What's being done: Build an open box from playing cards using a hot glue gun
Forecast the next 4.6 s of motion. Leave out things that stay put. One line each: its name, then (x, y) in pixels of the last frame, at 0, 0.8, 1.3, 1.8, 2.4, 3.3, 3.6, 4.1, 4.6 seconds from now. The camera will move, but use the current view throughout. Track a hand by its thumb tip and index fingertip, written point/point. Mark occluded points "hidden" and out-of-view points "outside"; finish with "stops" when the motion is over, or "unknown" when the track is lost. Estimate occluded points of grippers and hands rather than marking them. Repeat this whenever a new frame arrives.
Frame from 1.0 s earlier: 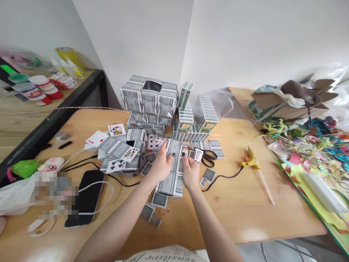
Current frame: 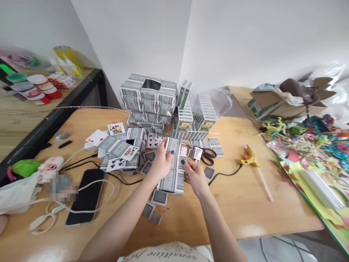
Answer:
open box made of playing cards: (173, 168) (172, 167) (173, 167) (178, 167) (184, 167) (183, 163) (177, 165) (177, 168) (176, 169)
left hand: (171, 153)/(167, 140) (169, 153)/(166, 139) (169, 152)/(165, 140) (171, 152)/(169, 142) (169, 154)/(175, 156) (163, 159)/(168, 155) (163, 152)/(168, 149) (167, 153)/(167, 152) (171, 152)/(168, 153)
right hand: (183, 161)/(186, 169) (182, 160)/(182, 170) (182, 159)/(183, 167) (176, 160)/(170, 159) (200, 157)/(203, 149) (196, 159)/(203, 158) (200, 160)/(206, 152) (175, 148)/(171, 149) (176, 150)/(170, 151)

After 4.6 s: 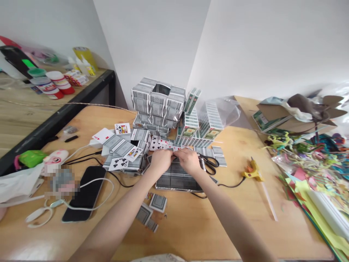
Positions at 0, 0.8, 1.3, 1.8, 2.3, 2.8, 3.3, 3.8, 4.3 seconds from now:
right hand: (179, 156)/(173, 156) (181, 154)/(174, 153) (180, 153)/(175, 153) (179, 154)/(174, 153) (185, 154)/(181, 156) (185, 154)/(180, 154) (185, 154)/(179, 154) (185, 154)/(179, 154) (187, 156)/(181, 156)

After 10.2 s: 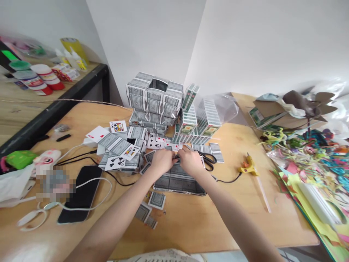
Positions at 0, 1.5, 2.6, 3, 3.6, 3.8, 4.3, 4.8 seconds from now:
left hand: (175, 160)/(172, 158) (175, 159)/(172, 160) (176, 164)/(176, 163) (175, 161)/(178, 159) (171, 155)/(174, 157) (171, 155)/(174, 157) (171, 155)/(174, 157) (167, 157)/(171, 156)
right hand: (182, 158)/(179, 157) (184, 157)/(181, 157) (184, 161)/(178, 155) (186, 159)/(178, 155) (185, 156)/(178, 157) (184, 156)/(179, 157) (181, 157)/(178, 159) (192, 157)/(192, 150)

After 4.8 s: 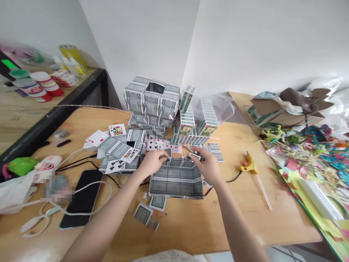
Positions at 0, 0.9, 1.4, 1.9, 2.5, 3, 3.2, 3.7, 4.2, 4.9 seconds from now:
open box made of playing cards: (177, 178) (192, 180) (190, 171) (192, 171) (173, 179) (173, 178) (174, 177) (174, 179) (174, 180) (174, 182)
left hand: (167, 159)/(171, 158) (168, 161)/(171, 156) (167, 172)/(172, 176) (169, 171)/(172, 175) (176, 160)/(178, 162) (179, 160)/(179, 161) stops
right hand: (192, 157)/(191, 151) (238, 189)/(207, 168) (211, 187)/(213, 166) unknown

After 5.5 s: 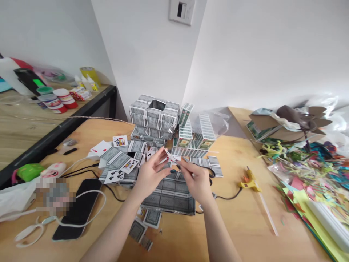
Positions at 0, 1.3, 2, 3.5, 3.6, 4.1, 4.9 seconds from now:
small folded playing card piece: (173, 156) (176, 165) (177, 174) (177, 177) (177, 177) (179, 177) (176, 175)
left hand: (171, 167)/(166, 148) (176, 169)/(173, 160) (178, 172)/(176, 165) (176, 173)/(177, 171) (177, 173)/(177, 171) (179, 173)/(178, 172) (176, 169)/(172, 176)
right hand: (183, 166)/(176, 163) (181, 173)/(179, 169) (181, 174)/(179, 173) (183, 177)/(179, 179) (182, 176)/(179, 178) (184, 176)/(180, 180) (182, 177)/(181, 181)

